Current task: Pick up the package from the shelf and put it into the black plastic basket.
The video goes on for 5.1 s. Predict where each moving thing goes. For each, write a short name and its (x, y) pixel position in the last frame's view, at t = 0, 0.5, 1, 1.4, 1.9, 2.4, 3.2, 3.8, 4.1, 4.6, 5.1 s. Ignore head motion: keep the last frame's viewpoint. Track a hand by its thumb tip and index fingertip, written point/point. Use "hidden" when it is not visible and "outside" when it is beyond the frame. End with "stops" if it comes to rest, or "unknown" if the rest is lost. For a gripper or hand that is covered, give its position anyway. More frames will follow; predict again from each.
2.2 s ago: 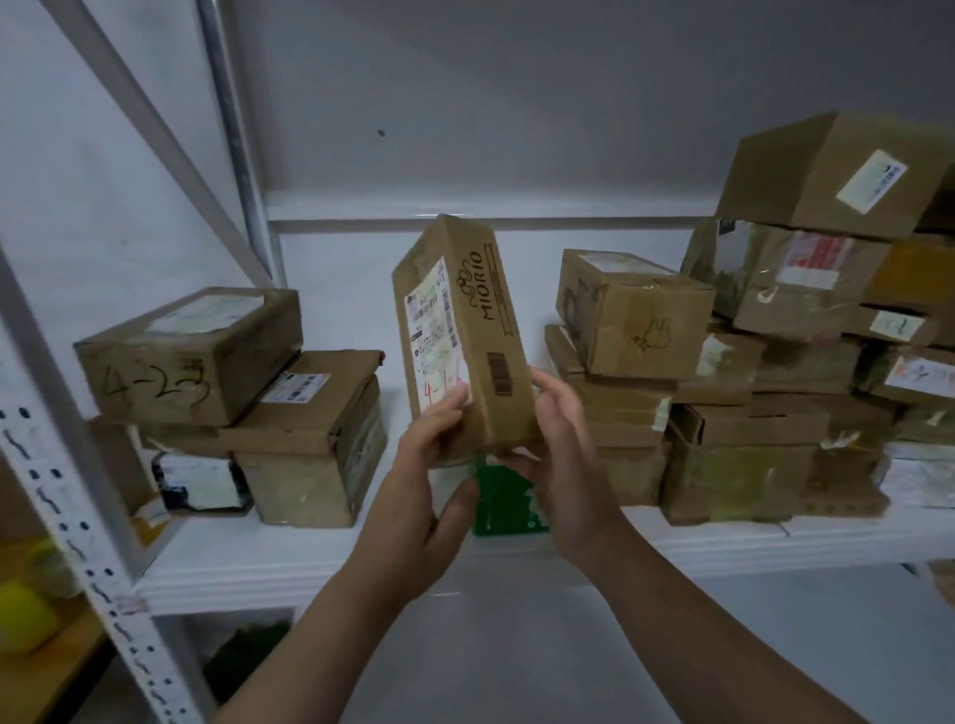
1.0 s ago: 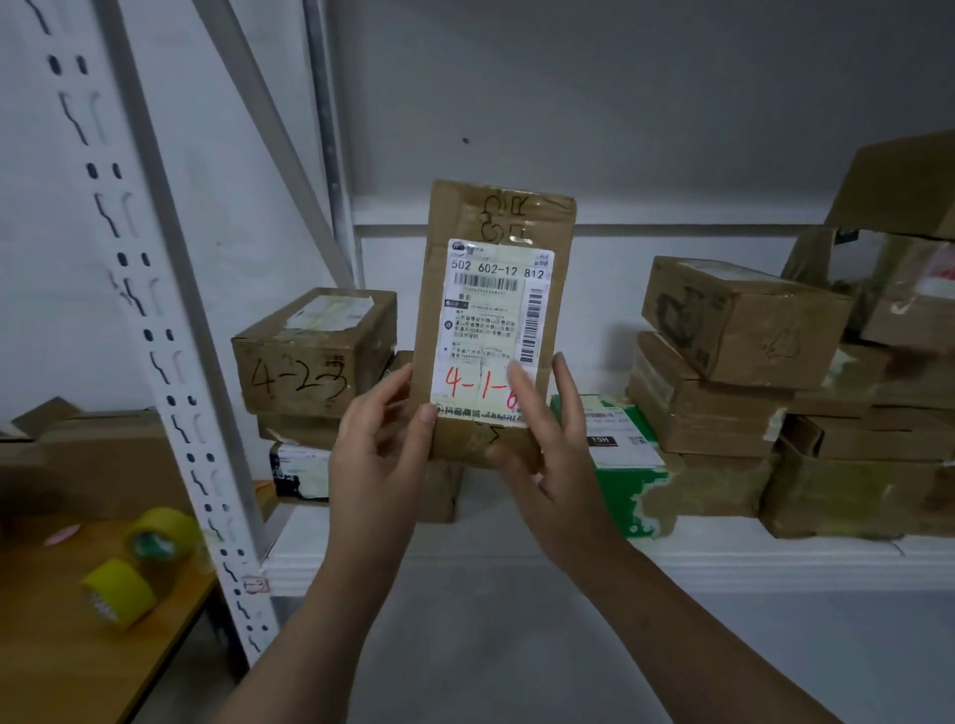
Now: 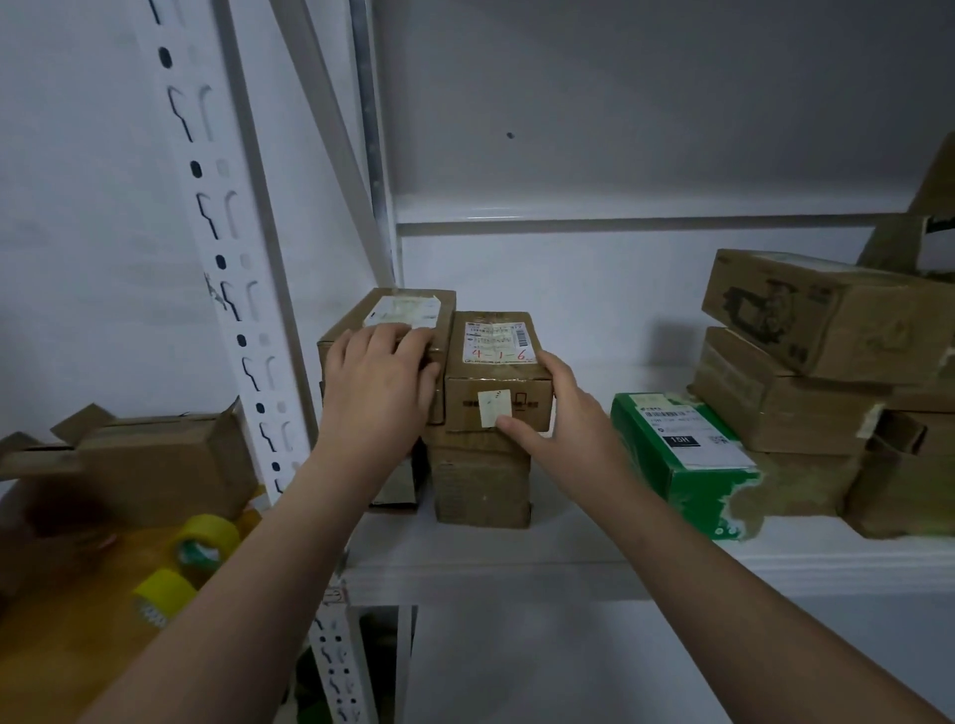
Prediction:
green box with white label: (683, 460) (683, 460) (689, 462) (660, 466) (653, 476) (663, 469) (682, 506) (950, 702) outside hidden outside
left hand: (430, 358)/(421, 334) (614, 420)/(607, 391) (718, 490)/(694, 445) (687, 484)/(658, 449) (647, 469)/(623, 457) (679, 556)/(625, 488) (668, 625)/(621, 528) outside/(838, 690) outside unknown
right hand: (496, 414)/(536, 347) (659, 441)/(653, 408) (768, 483)/(774, 477) (731, 476)/(732, 476) (723, 453)/(704, 459) (734, 523)/(728, 484) (747, 593)/(756, 532) outside outside unknown

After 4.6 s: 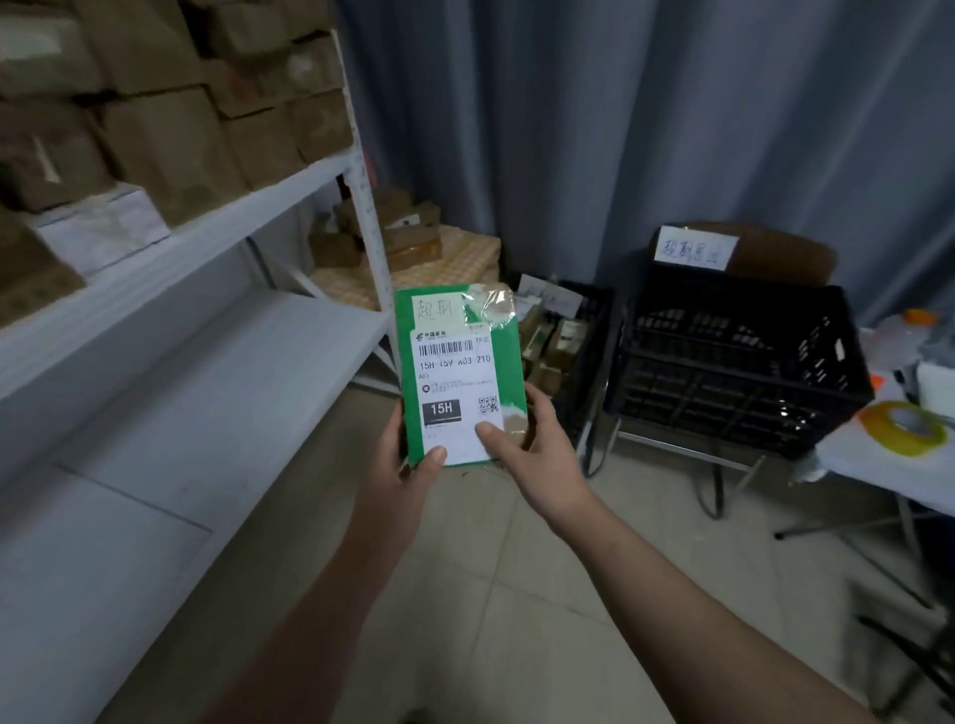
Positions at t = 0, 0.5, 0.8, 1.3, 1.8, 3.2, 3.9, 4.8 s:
green box with white label: (461, 373) (477, 297) (504, 284) (551, 319) (534, 336) (546, 358) (545, 355) (539, 312)
left hand: (446, 451)/(434, 395) (459, 331)/(456, 304) (474, 310)/(476, 274) (532, 323)/(530, 316) (508, 329)/(513, 328) (507, 358)/(515, 340) (522, 359)/(526, 346) (508, 300)/(511, 289)
right hand: (477, 423)/(507, 378) (483, 320)/(498, 309) (495, 302)/(526, 291) (533, 319)/(574, 325) (521, 354)/(552, 323) (553, 377)/(547, 333) (546, 373)/(555, 333) (540, 307)/(549, 292)

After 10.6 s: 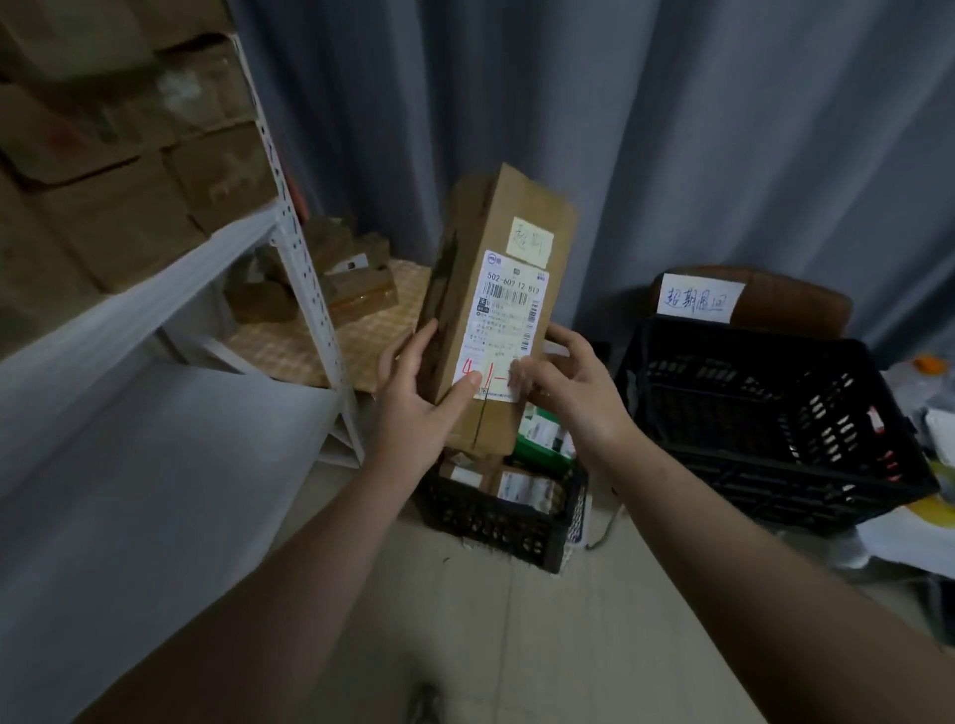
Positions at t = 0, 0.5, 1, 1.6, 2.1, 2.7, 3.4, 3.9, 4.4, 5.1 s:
long brown box marked 4-1-22: (495, 311) (503, 321) (503, 432) (483, 474) (477, 474) (494, 483) (494, 483) hidden hidden hidden
left hand: (475, 371)/(431, 315) (487, 364)/(474, 322) (469, 406)/(457, 397) (436, 461)/(442, 450) (422, 467)/(430, 453) (443, 400)/(441, 386) (243, 370)/(191, 318) unknown
right hand: (518, 359)/(534, 327) (489, 344)/(542, 312) (497, 457)/(510, 407) (480, 494)/(489, 451) (480, 478)/(487, 451) (489, 398)/(489, 378) (325, 333)/(306, 296) unknown

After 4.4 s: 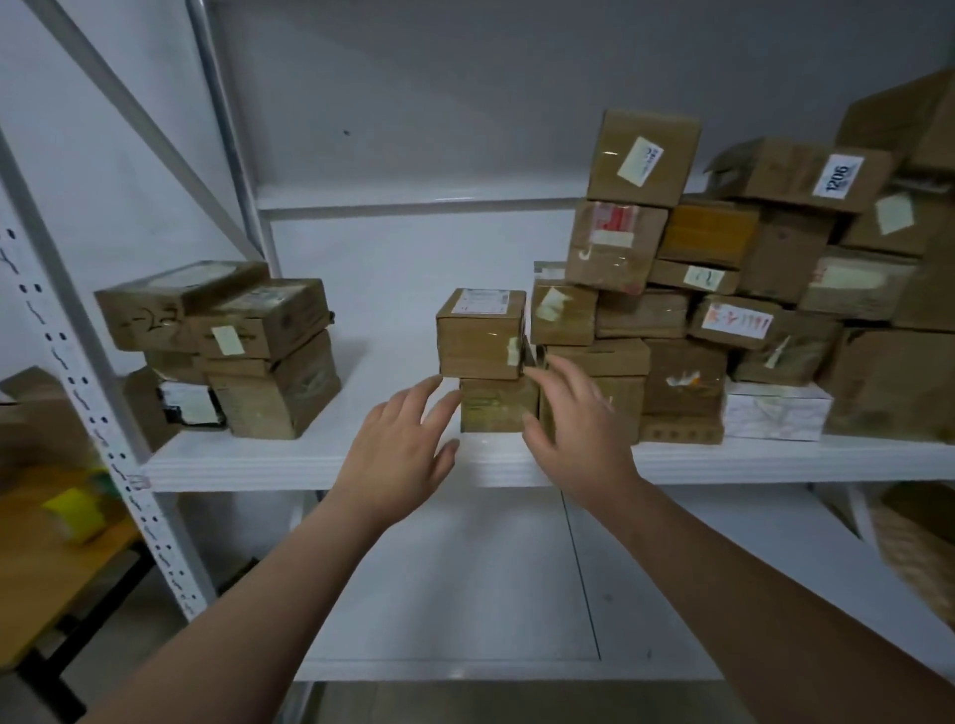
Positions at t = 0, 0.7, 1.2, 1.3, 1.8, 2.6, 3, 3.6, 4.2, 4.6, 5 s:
small brown box marked 4-3-37: (480, 331) (479, 325) (427, 286) (415, 285) (362, 310) (350, 383) (331, 371) (334, 380) stops
brown box marked 4-3-41: (497, 403) (497, 403) (497, 403) (497, 403) (497, 403) (497, 403) (497, 403) (485, 375) (466, 385) (453, 363) (430, 349)
left hand: (452, 443)/(450, 393) (458, 308)/(457, 310) (396, 313)/(392, 303) (383, 327)/(377, 301) (336, 357)/(323, 321) (312, 435)/(328, 391) (311, 422)/(332, 394) (460, 392)/(464, 351) (442, 409)/(448, 370) (412, 377)/(406, 364) (395, 382)/(389, 357)
right hand: (528, 413)/(528, 367) (489, 361)/(508, 318) (455, 326)/(474, 297) (446, 328)/(459, 297) (397, 351)/(408, 320) (365, 408)/(373, 376) (361, 399)/(359, 361) (486, 422)/(491, 406) (483, 381)/(489, 386) (471, 389)/(486, 370) (455, 385)/(477, 342)

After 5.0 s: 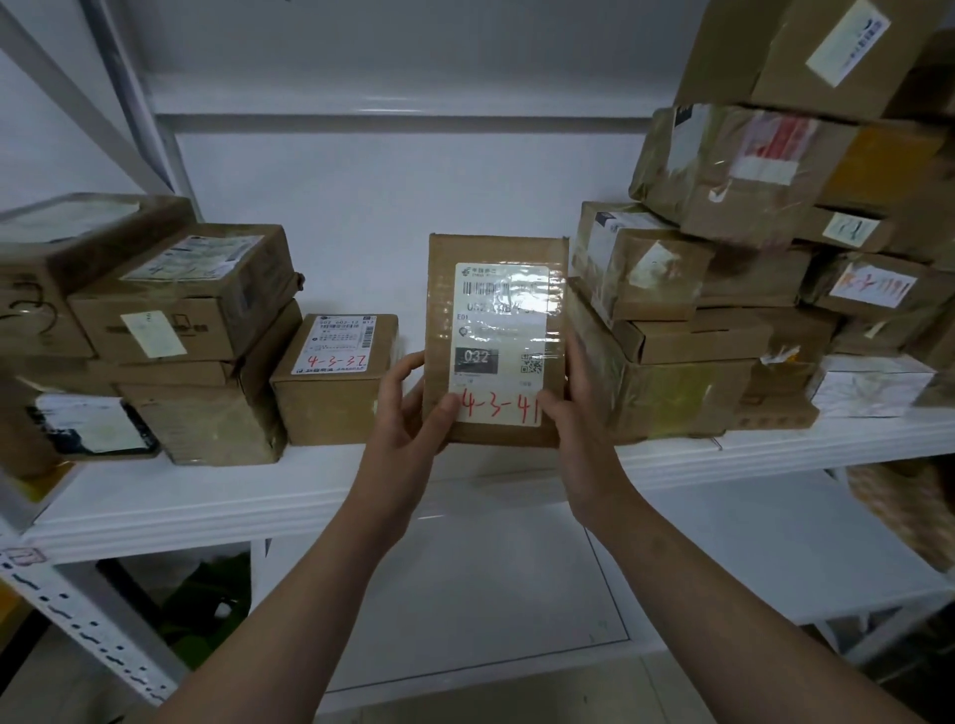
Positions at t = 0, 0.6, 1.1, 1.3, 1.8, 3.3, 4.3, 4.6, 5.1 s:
brown box marked 4-3-41: (495, 339) (478, 336) (427, 289) (376, 276) (312, 314) (336, 306) stops
brown box with blue-and-white label: (806, 57) (806, 57) (806, 57) (806, 57) (806, 57) (890, 14) outside outside outside
left hand: (456, 397)/(437, 356) (436, 401)/(416, 358) (356, 356)/(336, 316) (219, 335)/(208, 276) (200, 336)/(203, 289) outside outside outside outside
right hand: (535, 391)/(555, 324) (521, 393)/(536, 319) (450, 361)/(478, 287) (406, 288)/(424, 249) (320, 326)/(368, 268) outside outside outside outside

